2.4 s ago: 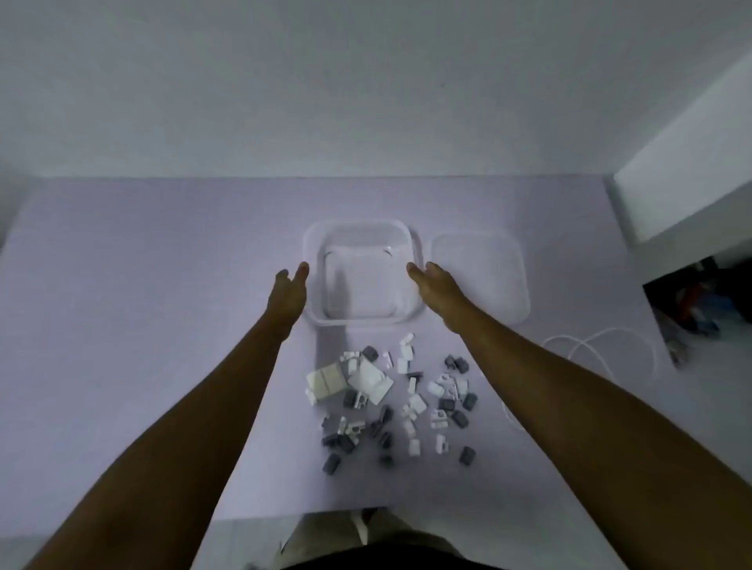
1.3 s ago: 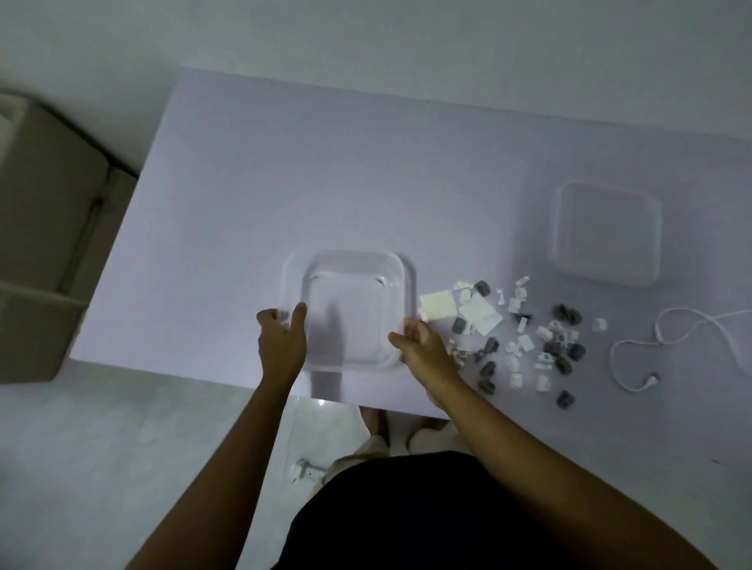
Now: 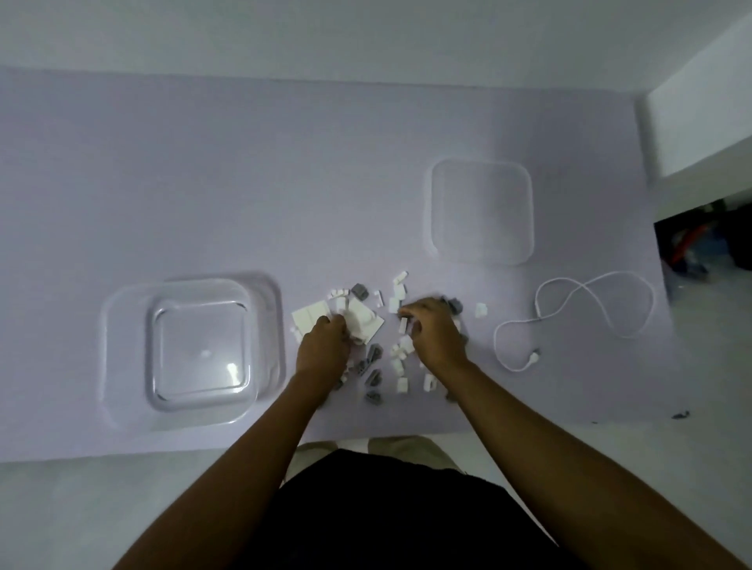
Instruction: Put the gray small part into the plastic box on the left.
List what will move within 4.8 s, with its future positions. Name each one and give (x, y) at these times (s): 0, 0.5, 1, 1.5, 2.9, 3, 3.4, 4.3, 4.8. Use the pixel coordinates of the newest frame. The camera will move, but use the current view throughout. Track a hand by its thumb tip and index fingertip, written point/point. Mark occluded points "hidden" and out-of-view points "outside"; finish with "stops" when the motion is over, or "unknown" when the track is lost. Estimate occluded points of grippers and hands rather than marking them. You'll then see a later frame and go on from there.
handful of gray clips: (360, 291) (360, 291) (364, 295) hidden hidden hidden (442, 301) (432, 327) (439, 339)
handful of gray clips: hidden (411, 311) (435, 319) (460, 306) hidden hidden (467, 341) (476, 365) (469, 364)
left hand: (346, 336)/(342, 329) (350, 300)/(344, 297) (375, 295)/(356, 286) (376, 287)/(366, 285) (458, 293)/(430, 303) (453, 298)/(431, 302) (449, 286)/(448, 301) (448, 330)/(443, 325) (440, 347)/(434, 334)
right hand: (421, 325)/(403, 313) (408, 322)/(404, 306) (434, 316)/(428, 312) (461, 313)/(466, 311) (465, 331)/(485, 336) (461, 339)/(477, 336) (457, 343)/(471, 339) (460, 351)/(459, 358) (459, 355)/(463, 360)

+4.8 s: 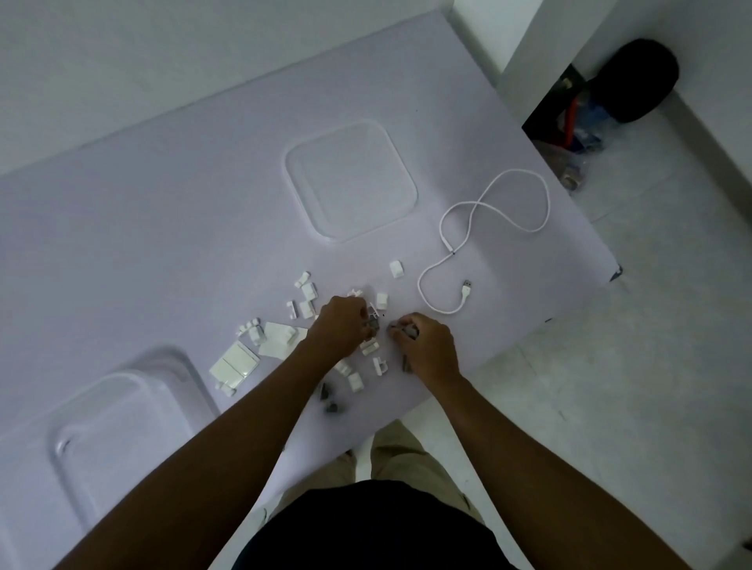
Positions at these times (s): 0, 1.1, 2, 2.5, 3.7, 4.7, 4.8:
handful of gray clips: (369, 320) hidden hidden (101, 524) hidden hidden hidden
handful of gray clips: (407, 329) (241, 388) (139, 462) (125, 474) (130, 499) hidden hidden
left hand: (372, 328)/(362, 318) (133, 431)/(120, 456) (94, 512)/(95, 508) outside (15, 496)/(39, 468) (277, 410)/(273, 406) (283, 426)/(278, 417)
right hand: (392, 325)/(400, 328) (220, 368)/(220, 390) (127, 443)/(127, 457) (101, 488)/(118, 488) (132, 513)/(120, 483) (319, 419)/(312, 381) (320, 419)/(313, 384)

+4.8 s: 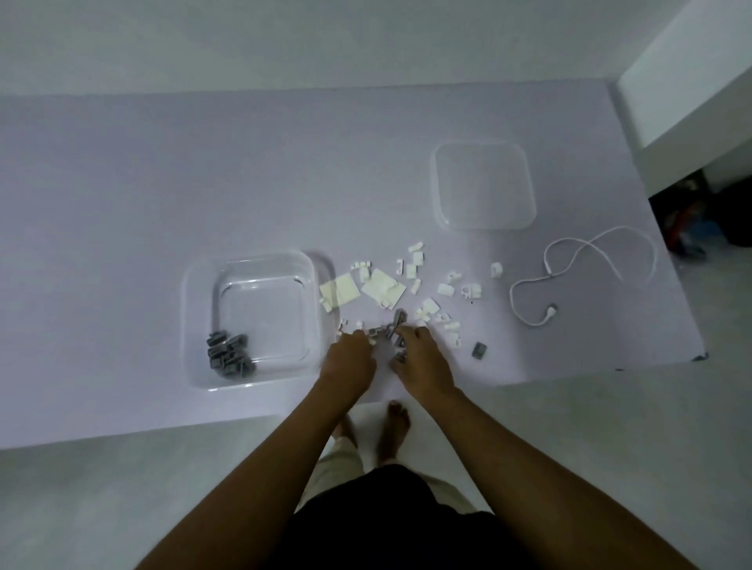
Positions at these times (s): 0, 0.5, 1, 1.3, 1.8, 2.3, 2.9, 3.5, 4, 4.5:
handful of gray clips: hidden (353, 346) (361, 344) (365, 347) (362, 351) (364, 347) (366, 345) (369, 343) (368, 342) (380, 332)
handful of gray clips: (399, 343) (411, 344) (440, 336) (420, 344) (403, 314) (401, 315) (430, 330) hidden hidden (476, 324)
left hand: (367, 350)/(363, 343) (359, 367)/(357, 371) (352, 328)/(359, 357) (353, 333)/(359, 353) (360, 350)/(361, 370) (365, 345)/(350, 341) (361, 352)/(368, 366) (371, 335)/(367, 358) (375, 339)/(372, 355) (397, 329)/(393, 340)
right hand: (393, 361)/(396, 331) (403, 347)/(404, 338) (431, 311)/(443, 330) (408, 321)/(411, 323) (397, 317)/(403, 319) (398, 324)/(403, 316) (411, 306)/(418, 326) (384, 322)/(392, 321) (384, 321)/(391, 319) (467, 321)/(472, 319)

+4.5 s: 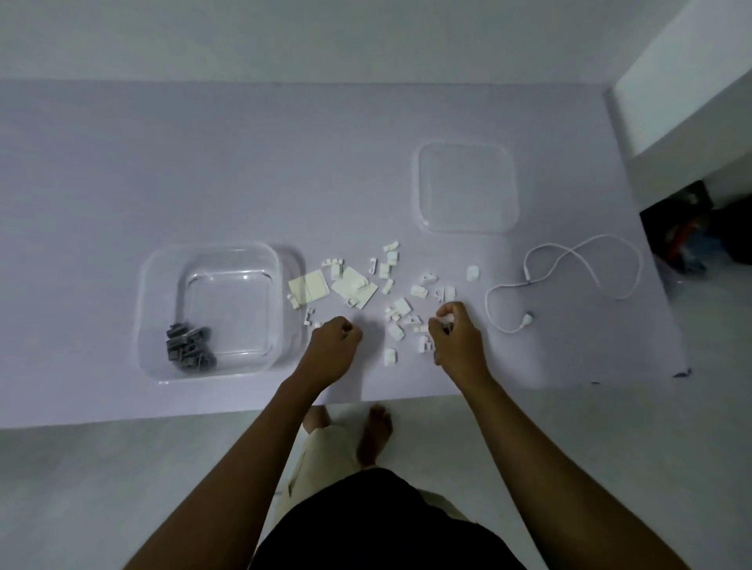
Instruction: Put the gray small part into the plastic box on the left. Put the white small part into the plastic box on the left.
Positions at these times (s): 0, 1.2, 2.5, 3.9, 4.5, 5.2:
handful of gray clips: (347, 331) (205, 312) hidden hidden hidden hidden
handful of gray clips: (444, 328) (280, 279) (186, 330) (203, 326) hidden hidden
handful of white clips: hidden hidden (329, 333) (329, 333) (329, 333) (345, 329)
handful of white clips: hidden hidden hidden (362, 350) (373, 347) (386, 344)
left hand: (359, 328)/(356, 340) (199, 311)/(191, 320) (134, 290)/(150, 296) (137, 288)/(156, 295) (307, 287)/(308, 276) (346, 326)/(345, 314)
right hand: (435, 324)/(440, 322) (256, 269)/(266, 277) (180, 339)/(180, 326) (209, 331)/(200, 306) (362, 325)/(356, 312) (384, 350)/(389, 337)

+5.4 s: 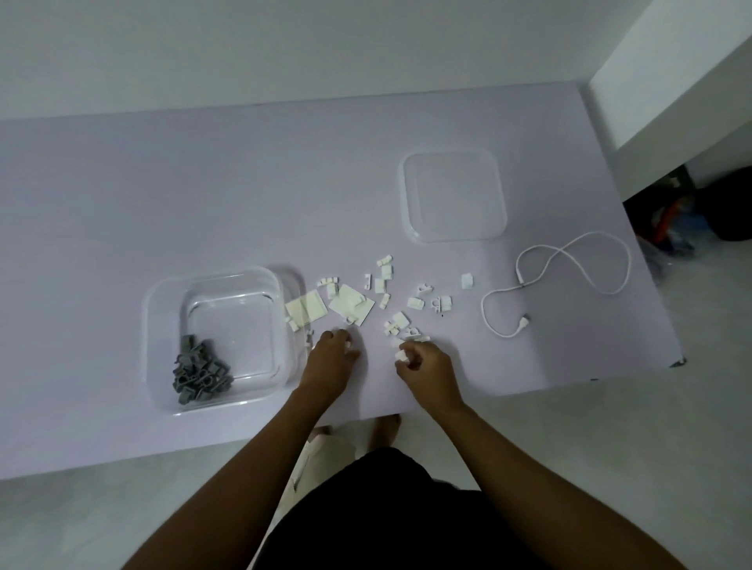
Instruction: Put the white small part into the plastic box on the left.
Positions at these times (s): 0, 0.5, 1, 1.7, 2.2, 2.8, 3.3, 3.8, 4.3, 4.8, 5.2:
handful of white clips: (349, 346) (343, 342) (340, 341) hidden hidden hidden (354, 289) (346, 282) (348, 304) (347, 321) (360, 326)
handful of white clips: (402, 355) (398, 345) (396, 341) (396, 310) (413, 304) (407, 283) (420, 290) (432, 296) (437, 311) (380, 290) (389, 281)
left hand: (355, 347)/(347, 340) (361, 344)/(345, 348) (350, 336)/(344, 347) (337, 281)/(317, 288) (342, 284)/(332, 295) (369, 289)/(348, 289) (357, 287)/(352, 299) (349, 283)/(356, 278) (351, 297)/(359, 298) (355, 320)/(338, 313) (366, 313)/(351, 315)
right hand: (399, 362)/(402, 349) (397, 348)/(397, 334) (394, 330)/(385, 328) (388, 310)/(400, 308) (400, 294)/(405, 304) (398, 256)/(405, 275) (387, 261)/(394, 273) (431, 281)/(419, 288) (430, 282)/(423, 303) (378, 291)/(387, 275) (384, 279)/(389, 280)

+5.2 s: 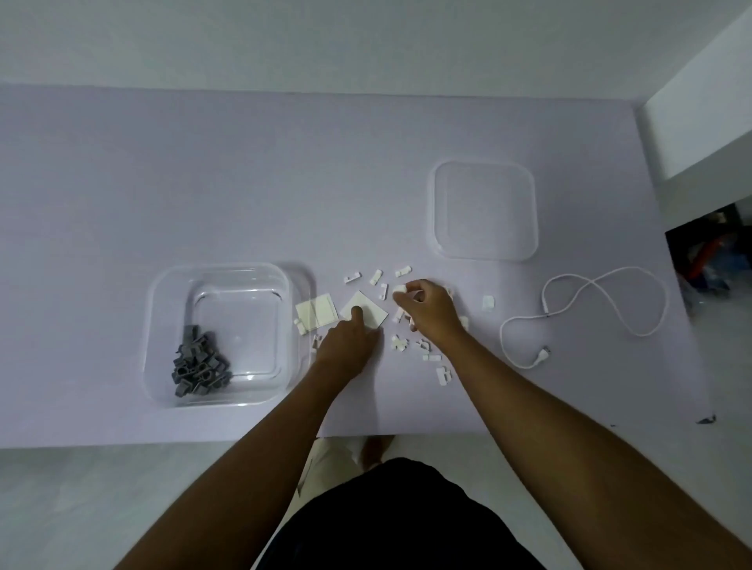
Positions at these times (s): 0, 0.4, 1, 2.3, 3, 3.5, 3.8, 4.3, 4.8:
handful of white clips: (370, 339) (384, 346) (405, 355) (242, 374) hidden hidden hidden hidden hidden
handful of white clips: (405, 294) (470, 345) (459, 380) (284, 318) (236, 373) (253, 375) stops
left hand: (378, 325)/(362, 325) (382, 327)/(391, 343) (402, 338)/(407, 359) (239, 353)/(251, 352) (159, 314)/(148, 278) (165, 289)/(138, 250) (275, 279)/(280, 261) (397, 344)/(400, 329) (433, 317)/(439, 305)
right hand: (401, 292)/(406, 294) (476, 328)/(454, 323) (437, 376)/(454, 373) (254, 306)/(268, 309) (233, 378)/(245, 358) (234, 361)/(239, 348) (360, 330)/(358, 325) (419, 355)/(417, 342) (500, 317)/(497, 332)

